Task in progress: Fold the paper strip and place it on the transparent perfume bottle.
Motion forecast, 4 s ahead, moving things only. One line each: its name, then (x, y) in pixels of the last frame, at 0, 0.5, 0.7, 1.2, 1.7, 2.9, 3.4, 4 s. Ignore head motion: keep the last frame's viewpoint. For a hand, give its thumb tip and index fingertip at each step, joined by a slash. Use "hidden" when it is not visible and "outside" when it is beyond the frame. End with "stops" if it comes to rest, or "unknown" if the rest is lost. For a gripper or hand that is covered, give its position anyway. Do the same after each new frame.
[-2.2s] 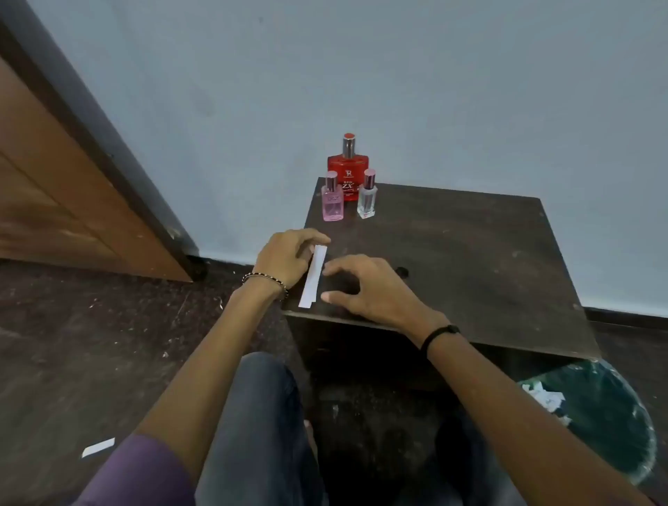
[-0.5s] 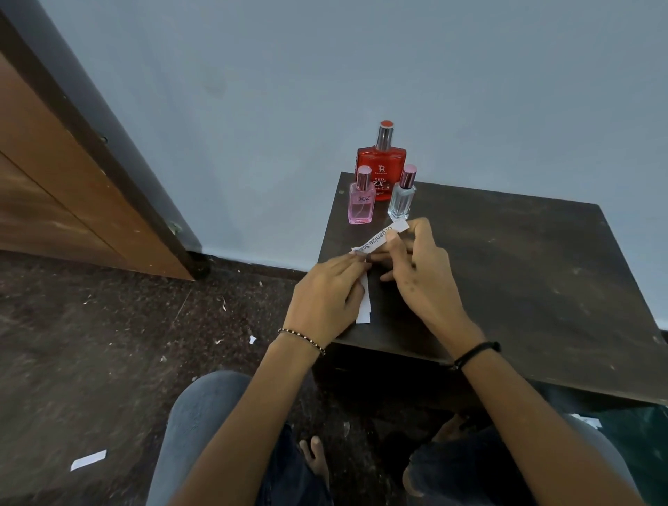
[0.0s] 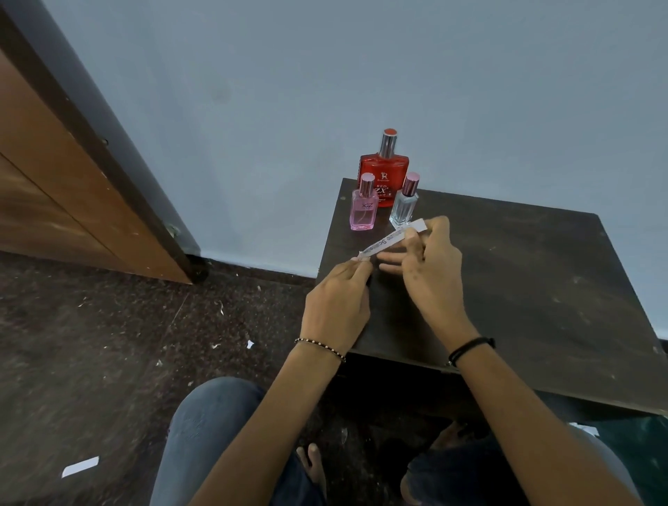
clear glass perfume bottle: (403, 209) (403, 209) (403, 209) (403, 209) (448, 227) (480, 239) (495, 244) (463, 247)
slim metallic pink cap: (410, 184) (410, 184) (410, 184) (410, 184) (452, 196) (438, 186) (435, 187) (435, 193)
white paper strip: (392, 239) (377, 246) (373, 243) (377, 264) (429, 238) (452, 215) (450, 222) (445, 222)
left hand: (361, 285)/(368, 272) (378, 244)/(379, 242) (379, 247)/(369, 236) (380, 250)/(383, 246) (430, 212)/(440, 224) (439, 194)/(454, 196) (436, 194)/(453, 196) (439, 199)/(442, 205)
right hand: (408, 228)/(411, 229) (401, 264)/(395, 254) (392, 283)/(382, 268) (386, 211)/(416, 193) (441, 228)/(444, 226) (451, 235)/(450, 241) (490, 215)/(474, 210) (439, 240)/(449, 208)

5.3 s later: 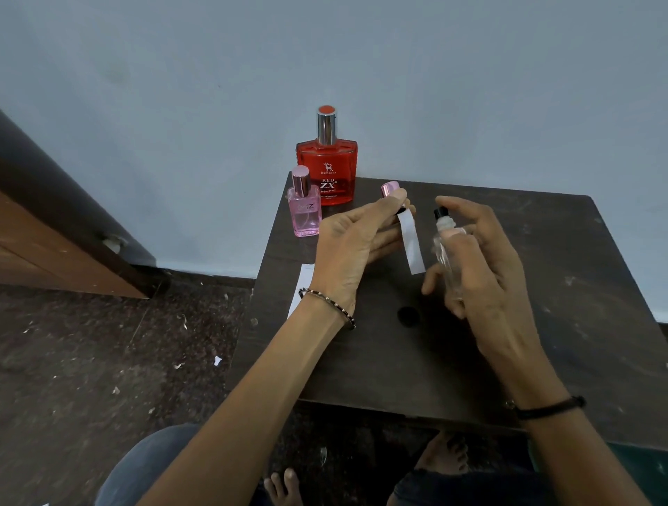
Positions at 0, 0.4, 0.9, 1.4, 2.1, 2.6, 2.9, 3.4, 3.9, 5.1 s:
clear glass perfume bottle: (449, 256) (463, 258) (478, 240) (427, 246) (423, 243) (436, 235) (466, 222) (476, 221) (472, 221) (410, 188)
slim metallic pink cap: (391, 190) (400, 190) (405, 194) (388, 186) (407, 193) (432, 183) (474, 169) (484, 171) (483, 173) (421, 155)
white paper strip: (410, 239) (413, 240) (417, 241) (410, 202) (413, 240) (416, 232) (407, 232) (414, 232) (417, 232) (407, 236)
left hand: (398, 201)/(406, 203) (405, 204)/(414, 201) (410, 204)/(424, 209) (393, 194)/(408, 199) (410, 203)/(425, 212) (396, 190)/(422, 201) (401, 217)/(410, 203) (417, 212)/(418, 205) (420, 218)/(419, 209) (410, 219)/(397, 212)
right hand: (453, 227)/(442, 198) (441, 234)/(448, 203) (466, 216)/(458, 213) (411, 248)/(422, 220) (437, 235)/(467, 225) (451, 231)/(473, 222) (478, 221)/(494, 212) (489, 220)/(505, 215) (478, 220)/(491, 203) (410, 190)/(422, 171)

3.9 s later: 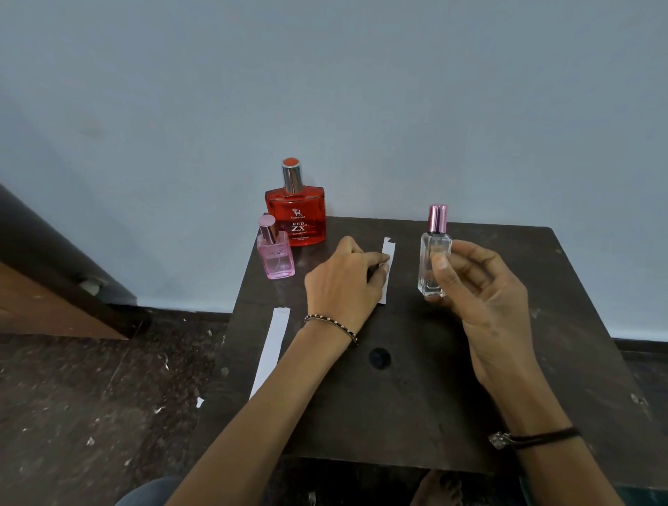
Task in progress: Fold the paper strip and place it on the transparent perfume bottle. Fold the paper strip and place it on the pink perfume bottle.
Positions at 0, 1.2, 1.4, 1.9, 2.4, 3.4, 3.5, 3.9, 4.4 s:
clear glass perfume bottle: (433, 262) (377, 229) stops
slim metallic pink cap: (437, 219) (382, 199) stops
white paper strip: (386, 270) (376, 274) (376, 275) (366, 273) stops
left hand: (387, 257)/(387, 248) (378, 258)/(367, 251) (378, 258)/(367, 251) (360, 255)/(361, 253) (268, 299)/(273, 297) (278, 317)/(290, 303) stops
right hand: (438, 262)/(451, 243) (376, 231)/(387, 212) (376, 231)/(387, 212) (390, 274)/(404, 245) (250, 401)/(273, 362) (257, 382)/(261, 357) (263, 378)/(263, 364) (266, 389)/(271, 361) (270, 369)/(269, 347)

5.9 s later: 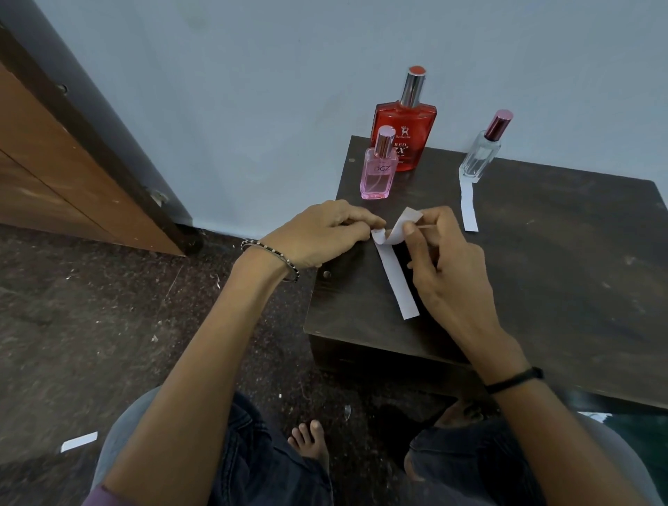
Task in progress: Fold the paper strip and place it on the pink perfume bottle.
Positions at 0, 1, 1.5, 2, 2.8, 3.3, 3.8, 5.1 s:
pink perfume bottle: (378, 175) (378, 175) (378, 175) (378, 175) (378, 175) (378, 175) (378, 175) (500, 214)
light pink perfume cap: (385, 141) (385, 141) (385, 141) (385, 141) (385, 141) (385, 141) (385, 141) (514, 163)
white paper strip: (401, 226) (419, 217) (423, 219) (450, 208) (359, 223) (340, 217) (345, 214) (436, 198)
white paper strip: (396, 275) (376, 284) (372, 284) (375, 276) (372, 253) (368, 248) (376, 250) (443, 200)
left hand: (368, 227)/(390, 223) (386, 249)/(362, 238) (386, 251)/(368, 239) (385, 243)/(372, 236) (365, 204)/(356, 203) (336, 193)/(324, 184) (341, 189)/(330, 183) (446, 167)/(451, 154)
right hand: (409, 227)/(409, 228) (440, 208)/(437, 217) (447, 209)/(444, 218) (471, 201)/(466, 211) (404, 201)/(414, 180) (346, 214)/(373, 215) (363, 205)/(367, 208) (478, 204)/(484, 187)

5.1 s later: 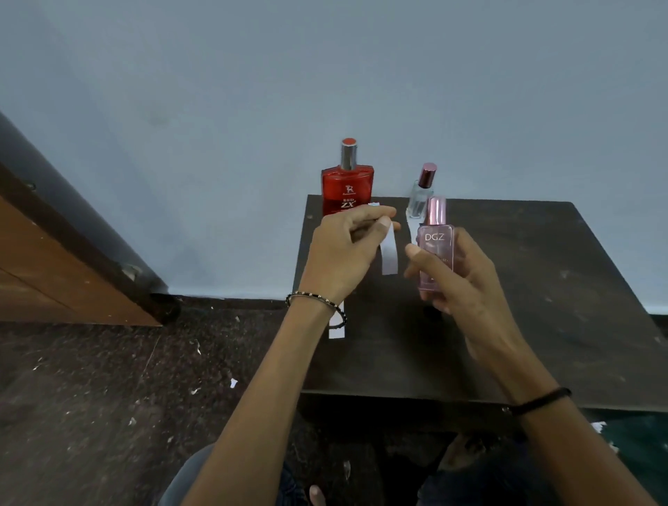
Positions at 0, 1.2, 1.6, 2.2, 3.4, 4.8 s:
pink perfume bottle: (435, 254) (481, 253) (485, 257) (482, 262) (465, 269) (485, 254)
white paper strip: (387, 242) (434, 227) (431, 230) (432, 241) (438, 243) (438, 252)
left hand: (384, 218)/(389, 206) (432, 198)/(439, 202) (422, 194)/(431, 199) (427, 200)/(426, 210) (436, 210)/(437, 220) (433, 210)/(433, 223)
right hand: (414, 247)/(419, 231) (438, 241)/(452, 233) (456, 232)/(454, 234) (476, 231)/(467, 203) (435, 261)/(449, 224) (492, 234)/(492, 232)

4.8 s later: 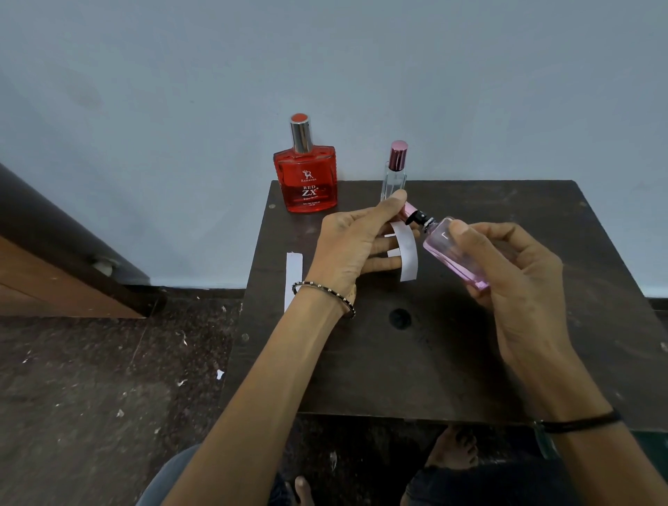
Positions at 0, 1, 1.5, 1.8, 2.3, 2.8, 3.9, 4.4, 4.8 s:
pink perfume bottle: (457, 252) (460, 252) (504, 237) (523, 237) (527, 235) (525, 233) (446, 184) (441, 185) (442, 187)
light pink perfume cap: (407, 209) (431, 219) (481, 189) (501, 187) (505, 186) (504, 185) (457, 151) (452, 156) (451, 155)
white paper strip: (406, 248) (423, 257) (442, 247) (455, 237) (445, 235) stops
left hand: (401, 199)/(405, 212) (426, 207)/(430, 223) (428, 223)/(439, 219) (445, 219)/(443, 197) (440, 208)/(439, 208) (444, 223)/(446, 214) (435, 225)/(438, 225) (436, 224)/(439, 221) (422, 226)/(441, 212)
right hand: (465, 228)/(468, 225) (468, 221)/(468, 225) (520, 208)/(510, 214) (543, 206)/(526, 213) (550, 207)/(525, 215) (552, 208)/(527, 213) (446, 181)/(454, 166) (439, 195)/(447, 169) (458, 235)/(482, 191)

